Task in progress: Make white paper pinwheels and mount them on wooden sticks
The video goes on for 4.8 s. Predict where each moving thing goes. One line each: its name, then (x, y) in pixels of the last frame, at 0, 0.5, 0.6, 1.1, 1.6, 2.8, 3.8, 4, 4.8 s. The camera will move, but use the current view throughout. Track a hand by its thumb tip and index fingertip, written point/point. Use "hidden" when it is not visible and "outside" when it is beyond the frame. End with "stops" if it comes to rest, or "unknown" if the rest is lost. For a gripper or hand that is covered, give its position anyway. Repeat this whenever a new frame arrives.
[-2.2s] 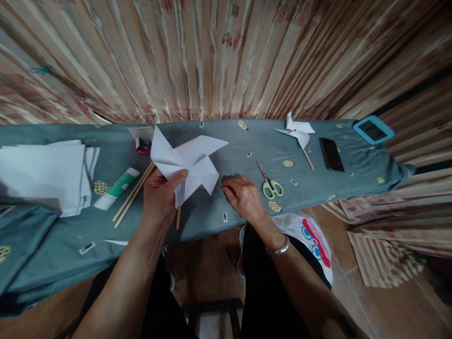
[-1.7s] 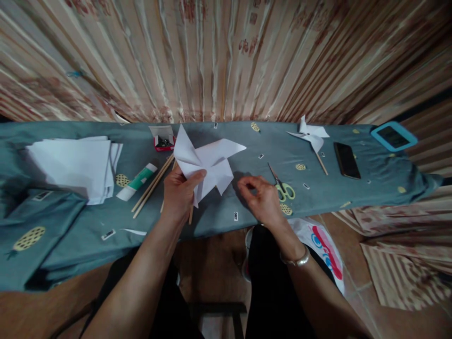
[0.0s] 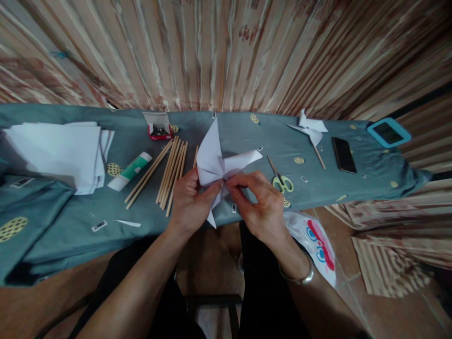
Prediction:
white paper pinwheel: (223, 175) (224, 176) (224, 176) (225, 177) (225, 177) (224, 180) (217, 179) (226, 185) (229, 191)
left hand: (224, 182)/(221, 176) (222, 182)/(220, 175) (222, 182)/(220, 176) (222, 184)/(222, 176) (223, 184)/(223, 175) (226, 190)/(222, 180) (224, 184)/(216, 171) (233, 190)/(224, 178) (236, 196)/(225, 188)
right hand: (233, 187)/(226, 188) (233, 187)/(224, 189) (232, 187)/(225, 188) (231, 187)/(227, 189) (231, 188)/(227, 188) (228, 190)/(229, 190) (248, 176)/(241, 174) (238, 185)/(233, 186) (230, 196)/(232, 192)

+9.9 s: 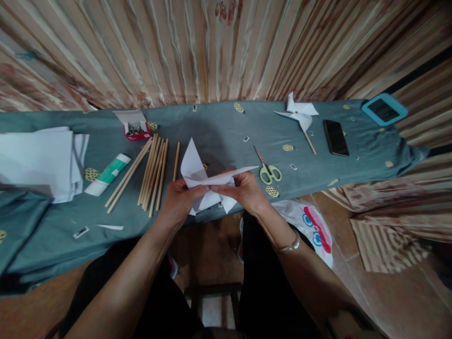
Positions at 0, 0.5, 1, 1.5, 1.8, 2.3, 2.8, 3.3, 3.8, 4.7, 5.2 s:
white paper pinwheel: (210, 185) (211, 184) (211, 182) (207, 184) (206, 183) (206, 184) (208, 179) (203, 181) (202, 187) (219, 184) (222, 185)
wooden stick: (175, 170) (175, 170) (175, 170) (175, 170) (175, 170) (175, 170) (175, 170) (175, 170) (174, 179) (211, 174) (224, 173)
left hand: (214, 187)/(206, 182) (217, 189)/(208, 181) (215, 188)/(207, 182) (210, 187)/(206, 181) (209, 186)/(204, 182) (210, 188)/(204, 180) (190, 184)/(190, 178) (170, 174)/(173, 172) (177, 175)/(182, 166) (201, 190)/(200, 195) (204, 193)/(204, 196)
right hand: (209, 189)/(212, 184) (210, 188)/(211, 183) (211, 186)/(211, 182) (210, 185)/(208, 185) (209, 184)/(206, 183) (208, 185)/(206, 184) (211, 182)/(211, 179) (207, 183)/(207, 181) (209, 189)/(208, 186) (237, 183)/(229, 176) (238, 183)/(234, 175)

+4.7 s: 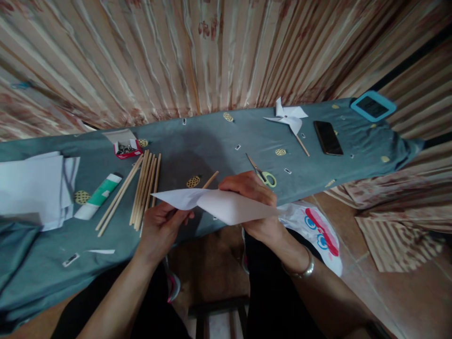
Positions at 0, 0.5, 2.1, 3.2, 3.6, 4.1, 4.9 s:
white paper pinwheel: (208, 201) (211, 201) (215, 200) (214, 205) (210, 197) (203, 168) (186, 155)
metal thumbtack: hidden hidden hidden hidden hidden (203, 168) (186, 155)
wooden stick: (203, 187) (216, 185) (218, 188) (217, 196) (205, 195) (190, 194) (188, 205)
left hand: (192, 206)/(192, 211) (195, 209)/(196, 212) (189, 211)/(196, 214) (182, 220)/(192, 221) (190, 212)/(197, 211) (193, 199)/(191, 192) (192, 190)/(188, 182)

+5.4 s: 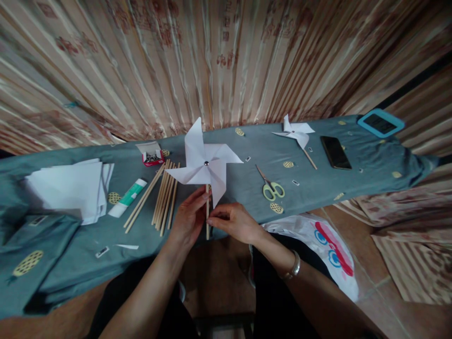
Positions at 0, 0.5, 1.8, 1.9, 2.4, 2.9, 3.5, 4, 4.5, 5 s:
white paper pinwheel: (206, 163) (213, 159) (218, 160) stops
metal thumbtack: (206, 163) (213, 159) (217, 160) (217, 160) (218, 161) (220, 162) (218, 160) stops
wooden stick: (208, 207) (213, 202) (215, 200) (215, 201) (215, 206) (216, 205) (215, 202) (215, 202) (215, 202) (215, 207)
left hand: (212, 195)/(208, 189) (214, 198)/(212, 193) (218, 203)/(213, 196) stops
right hand: (206, 221)/(206, 224) (208, 216)/(207, 218) (236, 179)/(236, 177) (236, 179)/(235, 178) (225, 187)/(225, 187) (246, 170)/(249, 161) (239, 178)/(241, 174) (232, 184)/(233, 180) (235, 183)/(236, 180) (224, 190)/(225, 187)

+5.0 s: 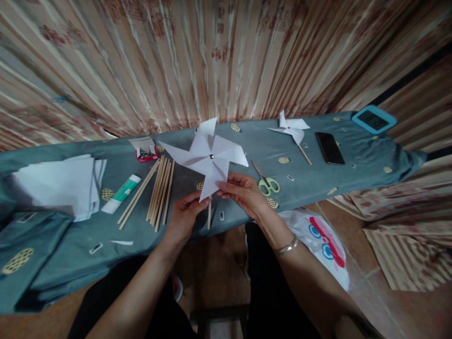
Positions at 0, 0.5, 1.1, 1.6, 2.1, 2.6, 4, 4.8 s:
wooden stick: (210, 202) (208, 198) (208, 199) (206, 194) (206, 204) (207, 200) (207, 195) (208, 204)
right hand: (218, 185)/(220, 183) (250, 171)/(245, 177) (242, 170)/(244, 164) (227, 179)/(230, 173) (215, 187)/(217, 182) (238, 167)/(238, 176) (227, 179)/(230, 174) (214, 190)/(217, 185)

